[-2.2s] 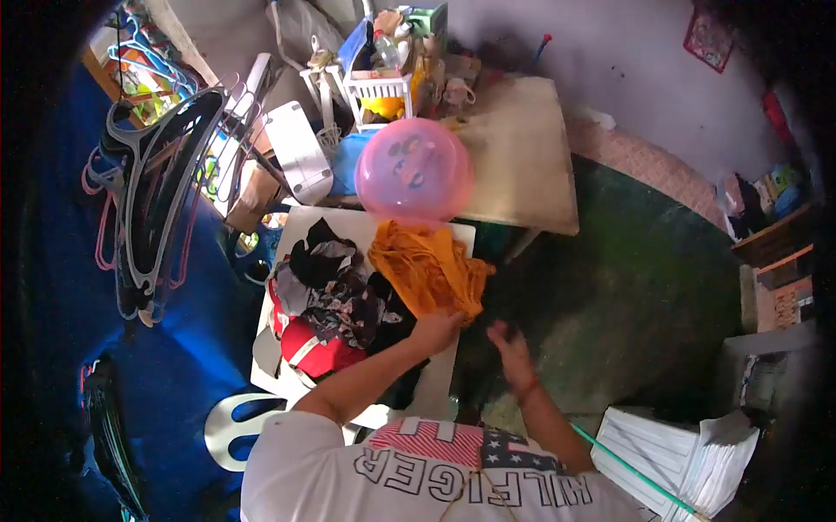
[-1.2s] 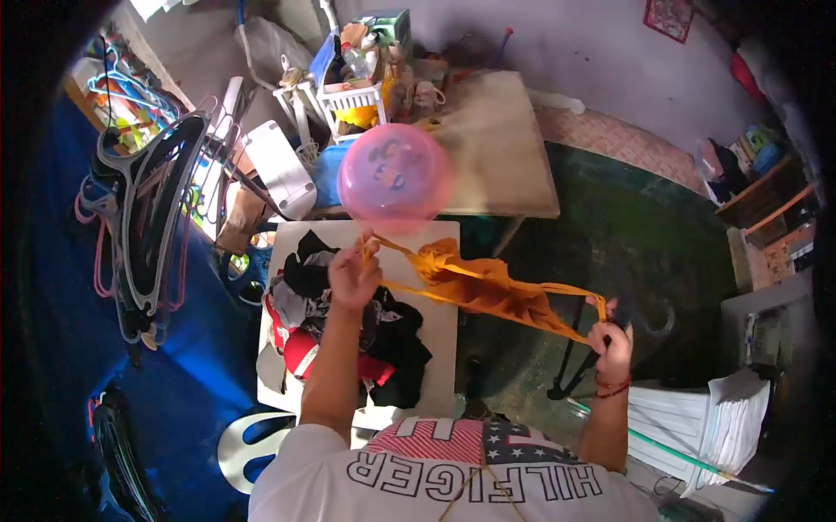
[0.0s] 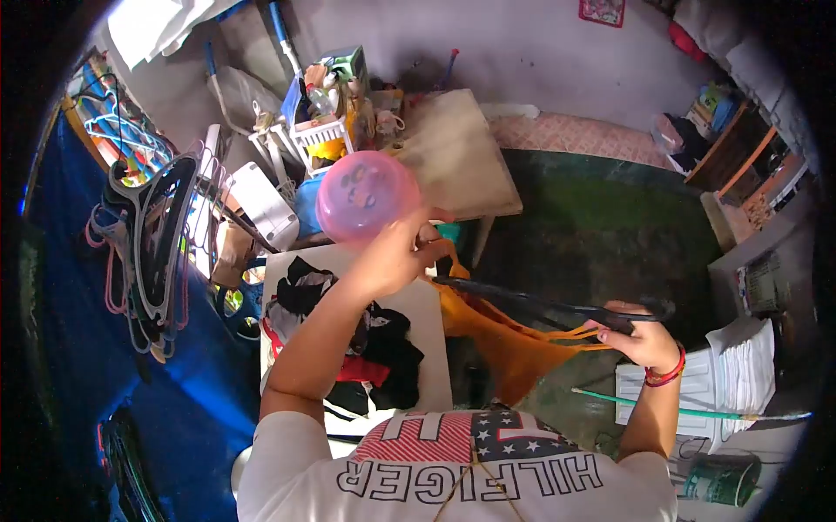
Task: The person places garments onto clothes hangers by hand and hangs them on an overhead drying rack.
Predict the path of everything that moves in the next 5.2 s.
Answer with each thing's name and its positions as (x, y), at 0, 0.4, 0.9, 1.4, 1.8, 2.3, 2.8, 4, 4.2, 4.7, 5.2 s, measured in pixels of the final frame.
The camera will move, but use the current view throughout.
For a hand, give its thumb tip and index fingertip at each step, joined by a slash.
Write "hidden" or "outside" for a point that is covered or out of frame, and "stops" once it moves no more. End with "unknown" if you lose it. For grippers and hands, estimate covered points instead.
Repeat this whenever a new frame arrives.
orange camisole: (507, 346) (498, 350) (513, 335) (514, 321) (495, 329) (513, 339) (476, 360) (474, 361) (465, 359) (444, 340) (446, 330)
black plastic hanger: (562, 308) (549, 302) (555, 287) (545, 281) (464, 244) (512, 325) (486, 350) (488, 365) (476, 366) (493, 279) (486, 274)
red bra with white straps: (359, 369) (359, 369) (359, 369) (359, 369) (359, 369) (359, 369) (359, 369) (298, 363) (292, 367) (277, 378) (316, 352)
left hand: (443, 250)/(447, 224) (487, 302)/(515, 271) (472, 306)/(479, 285) (463, 298)/(472, 281) (410, 279)/(411, 268) (416, 348)/(421, 340) (428, 371)/(427, 361) (325, 390)/(298, 361) (301, 380)/(290, 379) (292, 392)/(293, 373) (343, 337)/(343, 349)
right hand: (602, 336)/(591, 326) (578, 328)/(565, 308) (600, 288)/(588, 244) (596, 250)/(623, 222) (616, 288)/(613, 291) (621, 287)/(615, 299) (589, 336)/(584, 302) (567, 353)/(557, 343) (547, 348)/(540, 339) (547, 300)/(545, 310) (518, 305)/(511, 310)

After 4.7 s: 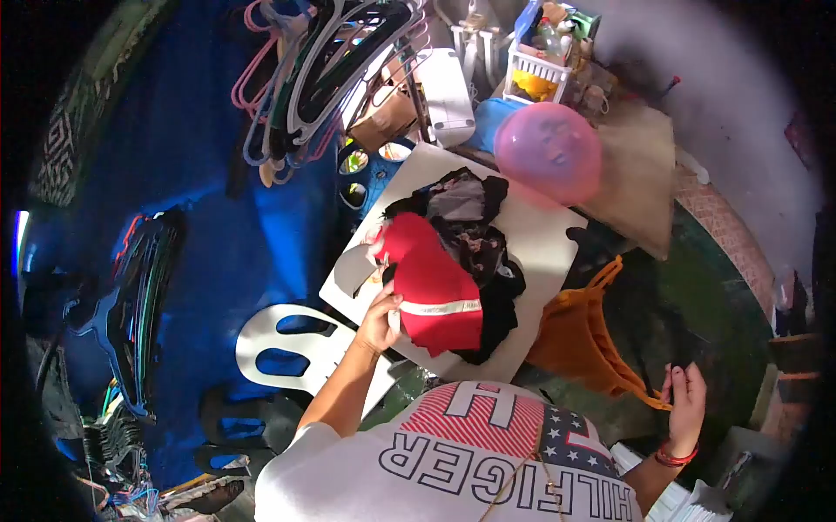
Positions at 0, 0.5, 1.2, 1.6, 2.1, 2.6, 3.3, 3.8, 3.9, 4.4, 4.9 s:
orange camisole: (577, 339) (601, 338) (581, 344) (579, 336) (605, 264) (581, 276) (552, 302) (528, 312) (528, 308) (534, 311) (506, 297)
black plastic hanger: (653, 320) (663, 316) (636, 302) (627, 295) (622, 287) (594, 297) (541, 361) (528, 387) (527, 377) (518, 361) (526, 349)
red bra with white straps: (431, 287) (467, 276) (473, 287) (557, 285) (580, 354) (595, 377) (680, 382) (607, 372) (594, 360) (545, 367) (614, 322)
left hand: (398, 294)/(410, 275) (474, 268)/(461, 278) (484, 275)/(471, 265) (413, 296)/(449, 223) (489, 338)/(518, 325) (506, 356)/(531, 340) (504, 338)/(521, 312) (493, 361)/(522, 347) (493, 356)/(520, 340) (498, 354)/(502, 329) (489, 360)/(498, 321)
right hand: (678, 369)/(670, 376) (667, 360)/(659, 359) (633, 359)/(629, 337) (635, 326)/(621, 298) (622, 334)/(611, 292) (586, 363)/(567, 334) (577, 409)/(595, 387) (578, 361)/(576, 348) (571, 355)/(561, 347) (522, 372)/(518, 376) (620, 313)/(588, 300)

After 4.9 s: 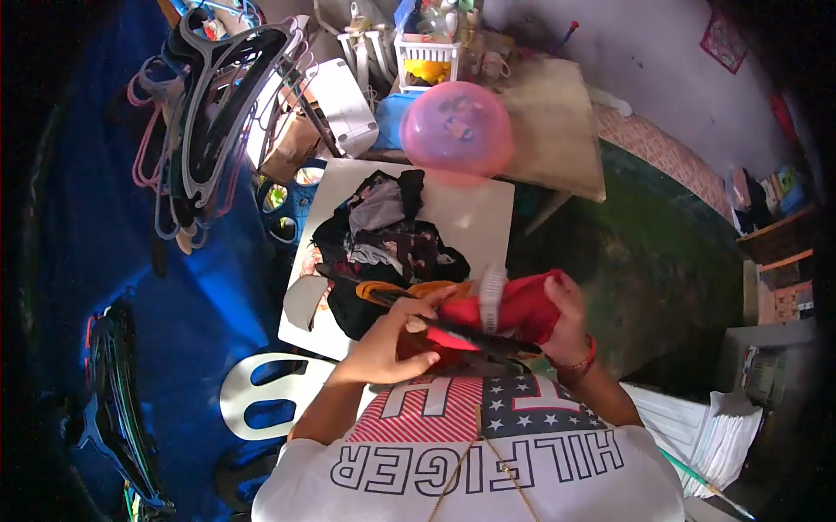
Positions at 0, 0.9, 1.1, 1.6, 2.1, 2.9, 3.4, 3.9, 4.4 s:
orange camisole: (434, 292) (383, 234) (437, 234) (423, 268) (508, 273) (481, 280) (499, 275) (509, 267) (499, 263)
black plastic hanger: (470, 337) (446, 285) (527, 226) (508, 209) (662, 146) (605, 164) (622, 167) (607, 183) (564, 208)
red bra with white straps: (496, 313) (452, 310) (471, 314) (514, 334) (612, 290) (573, 301) (583, 299) (578, 296) (559, 293)
grey-beige bra: (304, 300) (304, 300) (304, 300) (304, 300) (304, 300) (313, 300) (237, 290) (77, 161) (438, 230)
light pink garment: (313, 262) (313, 262) (313, 262) (313, 262) (313, 262) (313, 262) (301, 250) (384, 256) (421, 282)
left hand: (437, 359)/(432, 318) (435, 297)/(425, 258) (458, 318)/(462, 248) (499, 340)/(509, 311) (335, 264)/(337, 256) (321, 317)/(297, 312) (220, 262)/(219, 224) unknown
right hand: (557, 272)/(521, 268) (512, 356)/(507, 334) (559, 320)/(555, 310) (576, 312)/(570, 299) (710, 302)/(709, 277) (666, 290)/(649, 284) (672, 286)/(654, 283) (644, 289)/(634, 285) (611, 284)/(605, 281)

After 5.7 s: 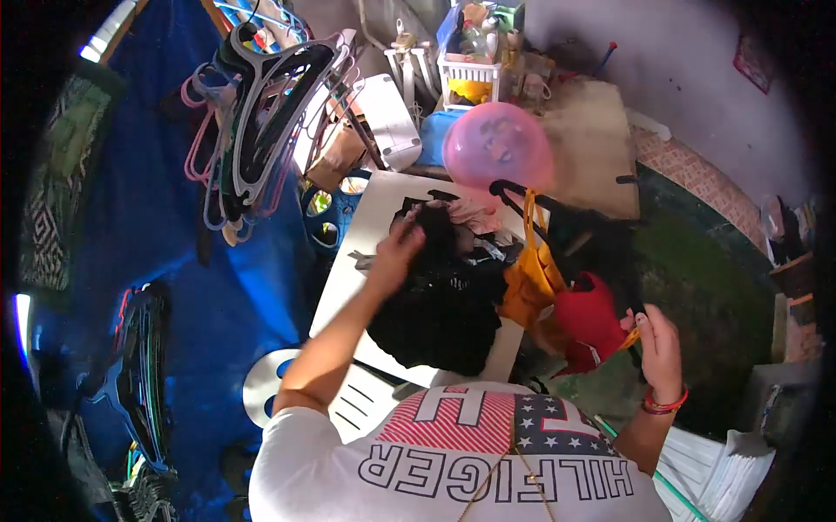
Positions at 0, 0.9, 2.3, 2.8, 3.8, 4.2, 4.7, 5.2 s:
orange camisole: (532, 287) (548, 287) (544, 288) (600, 345) (619, 360) (637, 357) (649, 409) outside
black plastic hanger: (604, 238) (632, 233) (611, 238) (610, 247) (608, 265) (641, 271) (678, 317) (643, 486)
red bra with white straps: (585, 324) (605, 323) (589, 323) (574, 342) (597, 346) (615, 340) (621, 387) (566, 519)
black lace bra: (435, 239) (362, 93) (529, 214) (616, 198) (556, 290) (590, 286) (624, 327) (585, 471)
left hand: (428, 244)/(421, 228) (315, 155)/(324, 133) (432, 111)/(486, 67) (496, 52)/outside (564, 275)/(549, 265) (593, 266)/(587, 258) (596, 324)/(598, 321) (613, 436)/(621, 426)
right hand: (642, 317)/(636, 315) (662, 322)/(654, 320) (641, 316)/(634, 321) (611, 320)/(605, 329) (631, 336)/(627, 339) (649, 334)/(639, 338) (666, 389)/(655, 389) outside

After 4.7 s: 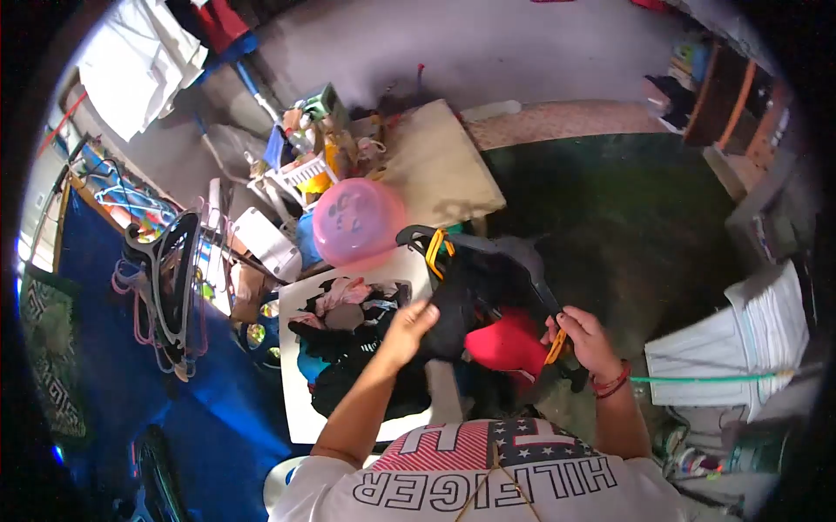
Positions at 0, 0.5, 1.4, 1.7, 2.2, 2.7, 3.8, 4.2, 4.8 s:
orange camisole: (555, 347) (566, 510) outside hidden hidden hidden hidden hidden hidden
black plastic hanger: (520, 254) (587, 420) outside outside hidden hidden hidden hidden hidden
red bra with white straps: (507, 346) (532, 489) outside hidden hidden hidden hidden hidden hidden
black lace bra: (468, 298) (502, 437) outside hidden hidden hidden hidden hidden hidden
left hand: (437, 311)/(446, 307) (513, 393)/(518, 379) outside unknown
right hand: (559, 319)/(549, 326) (584, 505)/(573, 503) outside unknown

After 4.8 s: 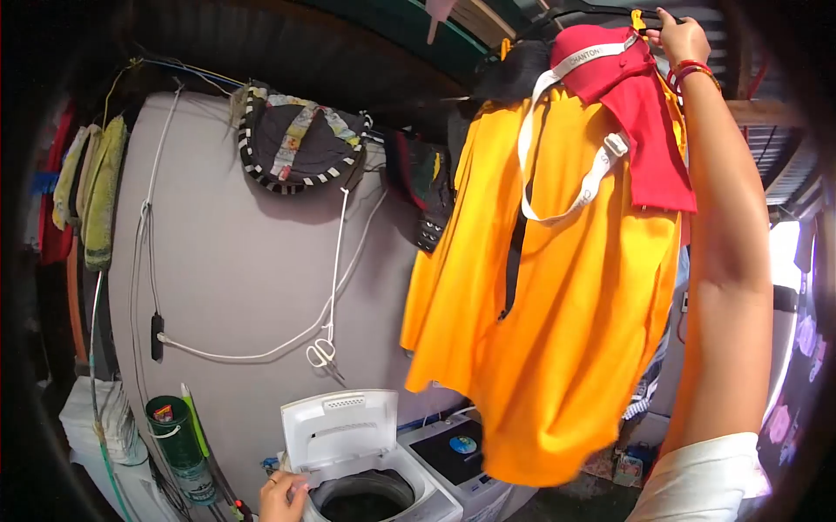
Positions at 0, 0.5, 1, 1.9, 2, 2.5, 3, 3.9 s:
orange camisole: (549, 300) (559, 295) (552, 346) hidden hidden hidden hidden hidden
black plastic hanger: (575, 22) (540, 36) hidden hidden hidden hidden hidden hidden
red bra with white straps: (620, 91) (597, 111) hidden hidden hidden hidden hidden hidden
black lace bra: (512, 76) (508, 98) hidden hidden hidden hidden hidden hidden
left hand: (307, 488)/(305, 484) (316, 513)/(310, 510) outside unknown
right hand: (651, 7)/(670, 20) (634, 21)/(649, 28) (645, 429)/(646, 403) unknown

